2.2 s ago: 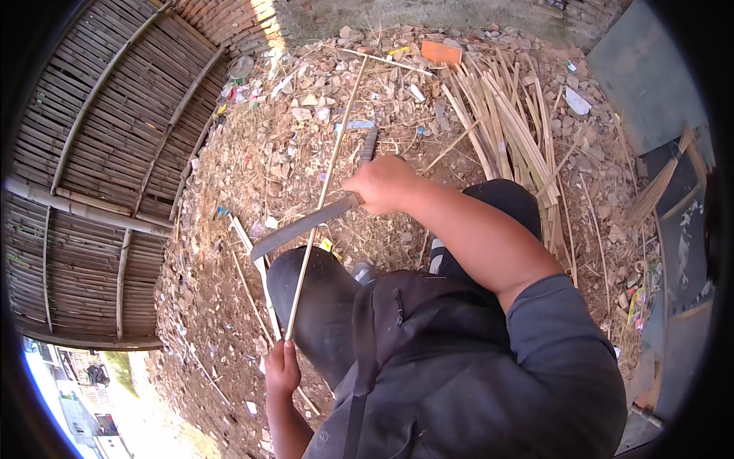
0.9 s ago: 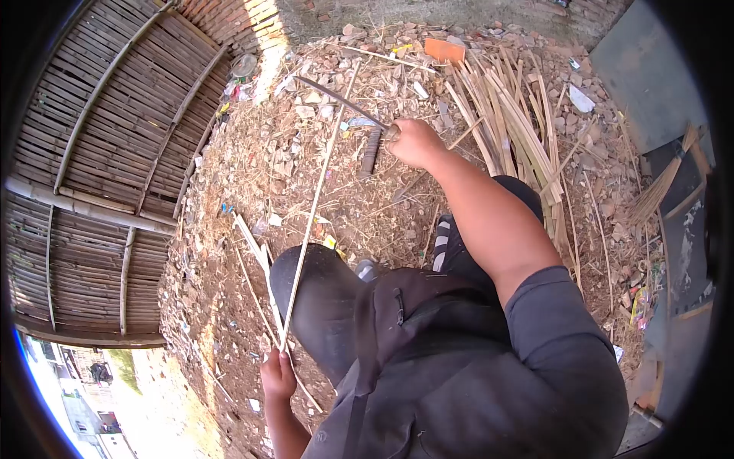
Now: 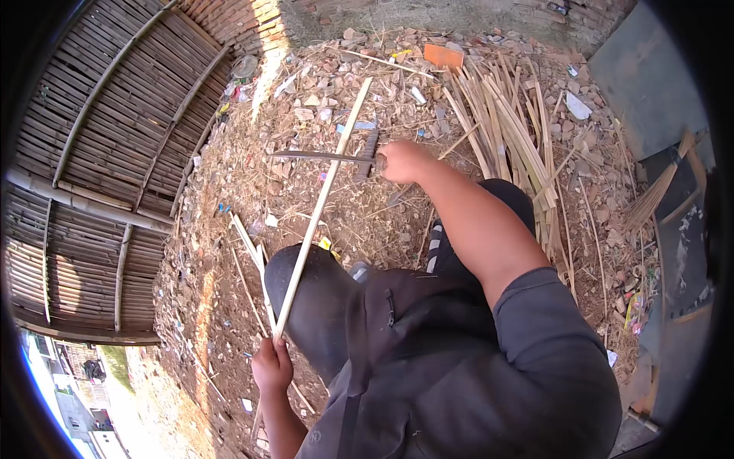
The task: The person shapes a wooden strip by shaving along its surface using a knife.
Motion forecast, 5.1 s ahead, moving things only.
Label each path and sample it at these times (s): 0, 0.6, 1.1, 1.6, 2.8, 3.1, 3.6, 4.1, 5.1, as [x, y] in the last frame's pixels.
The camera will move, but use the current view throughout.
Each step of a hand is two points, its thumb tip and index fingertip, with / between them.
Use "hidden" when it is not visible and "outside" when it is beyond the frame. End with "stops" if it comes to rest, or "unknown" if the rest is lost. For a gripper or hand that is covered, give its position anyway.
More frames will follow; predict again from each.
long machete knife: [335, 156] [360, 96] [317, 199] [308, 146] [323, 145] [317, 171] [322, 201] [325, 191] [329, 157]
long bamboo strip: [320, 207] [315, 199] [322, 194] stops
left hand: [281, 339]/[277, 349] [284, 348]/[282, 359] [286, 336]/[284, 348] [293, 336]/[290, 350] [284, 337]/[295, 358] [283, 337]/[295, 360] [281, 334]/[292, 356] stops
right hand: [386, 173]/[384, 165] [394, 144]/[399, 137] [376, 188]/[370, 179] [365, 163]/[366, 149] [376, 161]/[381, 150] [378, 168]/[378, 160] [385, 176]/[379, 168] [384, 176]/[374, 170] [390, 166]/[386, 158]

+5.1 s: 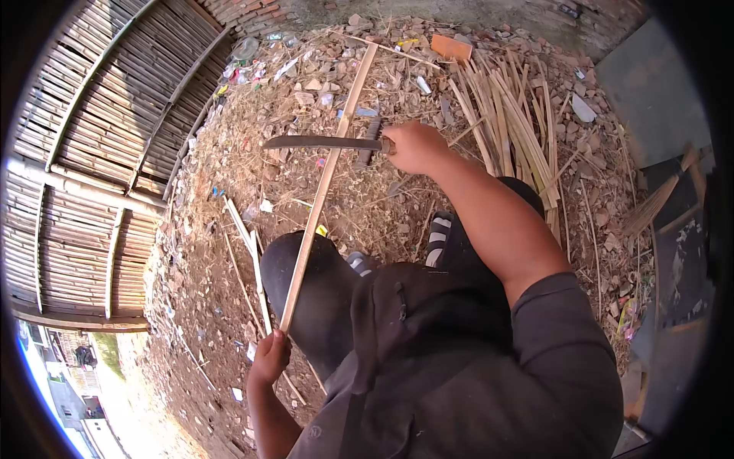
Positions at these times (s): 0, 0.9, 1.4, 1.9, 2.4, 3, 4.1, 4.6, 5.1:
long machete knife: [333, 142] [331, 153] [347, 119] [333, 142] [341, 143] [331, 158] [326, 189] stops
right hand: [397, 155]/[392, 146] [393, 165]/[390, 160] [397, 149]/[398, 142] [394, 162]/[391, 156] [404, 154]/[399, 148] [392, 168]/[391, 159] [391, 179]/[384, 173] stops

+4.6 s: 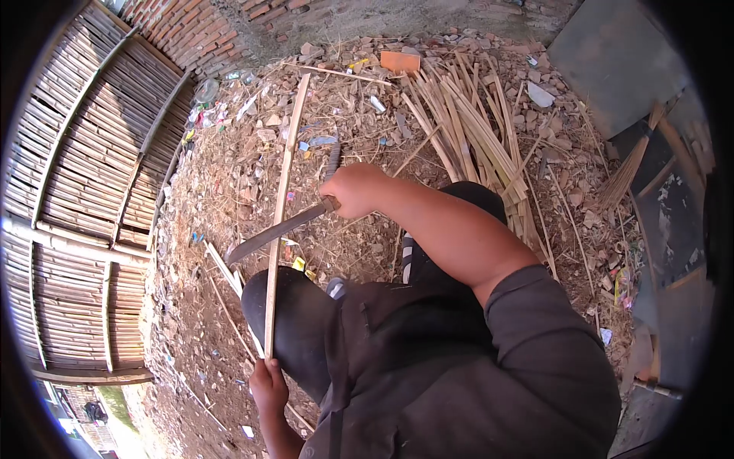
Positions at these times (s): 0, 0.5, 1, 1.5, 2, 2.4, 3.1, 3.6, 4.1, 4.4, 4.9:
long machete knife: [287, 226] [286, 226] [284, 226] [282, 250] [282, 238] [310, 125] [281, 183] [282, 217] [287, 179] [294, 148] [281, 191]
right hand: [346, 210]/[340, 203] [346, 210]/[339, 205] [346, 209]/[339, 204] [340, 214]/[332, 209] [340, 199]/[333, 192] [351, 158]/[356, 145] [337, 190]/[340, 180] [335, 209]/[334, 196] [343, 192]/[342, 184] [339, 184]/[338, 176] [335, 204]/[336, 189]

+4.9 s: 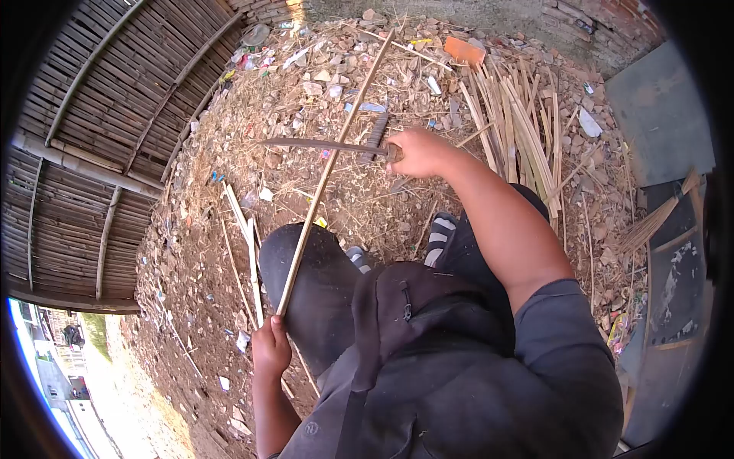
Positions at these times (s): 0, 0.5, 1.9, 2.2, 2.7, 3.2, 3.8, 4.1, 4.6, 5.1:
long machete knife: [335, 145] [328, 154] [311, 204] [314, 150] [301, 197] [322, 147] [342, 114] [329, 153] [332, 158] [354, 111]
long bamboo strip: [326, 174] [326, 169] [316, 162] [320, 166] [320, 169] [328, 171] [328, 169] [328, 164] [331, 175] [332, 177]
left hand: [274, 315]/[281, 329] [274, 317]/[281, 331] [275, 313]/[279, 327] [278, 313]/[279, 326] [271, 309]/[275, 322] [271, 306]/[277, 322] [269, 310]/[276, 328] [271, 312]/[277, 327] [264, 310]/[273, 332] [276, 317]/[266, 326]
right hand: [389, 171]/[392, 157] [388, 177]/[393, 164] [377, 186]/[372, 171] [376, 166]/[374, 153] [365, 185]/[365, 171] [376, 173]/[374, 159] [394, 154]/[397, 144] [392, 160]/[393, 146] [393, 170]/[390, 162] [402, 148]/[399, 142]

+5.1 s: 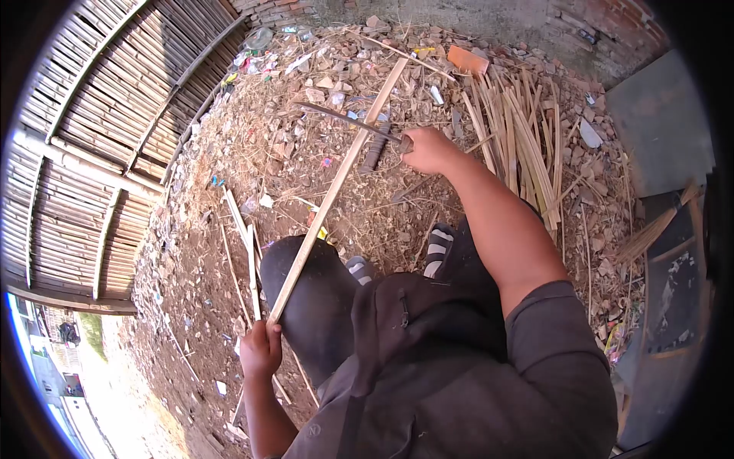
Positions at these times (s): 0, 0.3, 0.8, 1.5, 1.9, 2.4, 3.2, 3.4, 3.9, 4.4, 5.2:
long machete knife: [359, 123] [343, 163] [361, 146] [338, 149] [341, 150] [336, 180] [340, 170] [348, 148] [333, 186] [366, 114] [375, 112]
long bamboo strip: [335, 188] [343, 194] [340, 205] [340, 201] [342, 204] [330, 199] [322, 201] [327, 206] [327, 195] [320, 206] [324, 216]
left hand: [277, 327]/[267, 335] [278, 334]/[268, 342] [272, 339]/[263, 346] [277, 349]/[266, 355] [277, 342]/[270, 355] [274, 349]/[270, 357] [272, 348]/[268, 357] [275, 352]/[271, 362] [275, 348]/[270, 358] [269, 353]/[265, 362] [262, 359]/[260, 368]
right hand: [406, 162]/[403, 155] [409, 176]/[407, 168] [419, 165]/[414, 159] [406, 168]/[403, 157] [400, 175]/[399, 163] [410, 179]/[404, 169] [406, 183]/[400, 173] [409, 168]/[406, 162] [402, 177]/[397, 168] [418, 155]/[414, 148] [424, 153]/[420, 144]

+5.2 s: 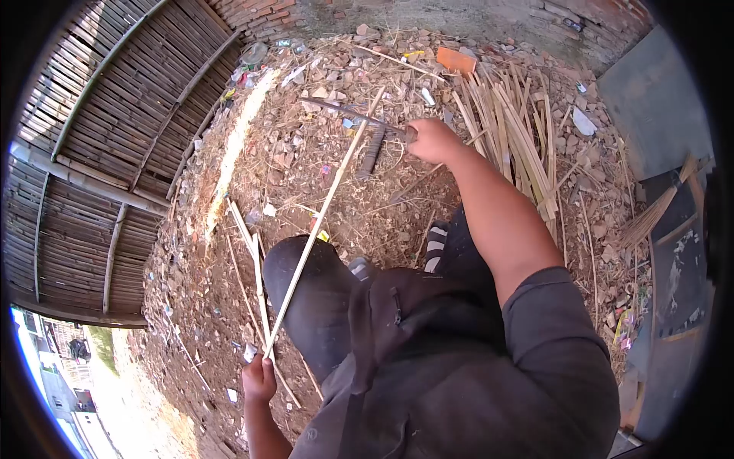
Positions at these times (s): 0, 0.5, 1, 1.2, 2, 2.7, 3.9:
long machete knife: [361, 116] [367, 114] [368, 111] [346, 157] [411, 76] [333, 160] [335, 161]
long bamboo strip: [321, 218] [319, 223] [318, 223] [318, 220] [312, 223] [325, 199] [327, 200]
left hand: [266, 356]/[265, 367] [263, 360]/[263, 369] [262, 360]/[263, 371] [264, 361]/[266, 371] [259, 364]/[260, 371] [285, 336]/[285, 350] [281, 338]/[278, 351]
right hand: [411, 151]/[407, 142] [417, 141]/[414, 132] [414, 145]/[413, 133] [412, 155]/[407, 145] [430, 126]/[435, 124] [386, 188]/[385, 179] [396, 177]/[393, 169]

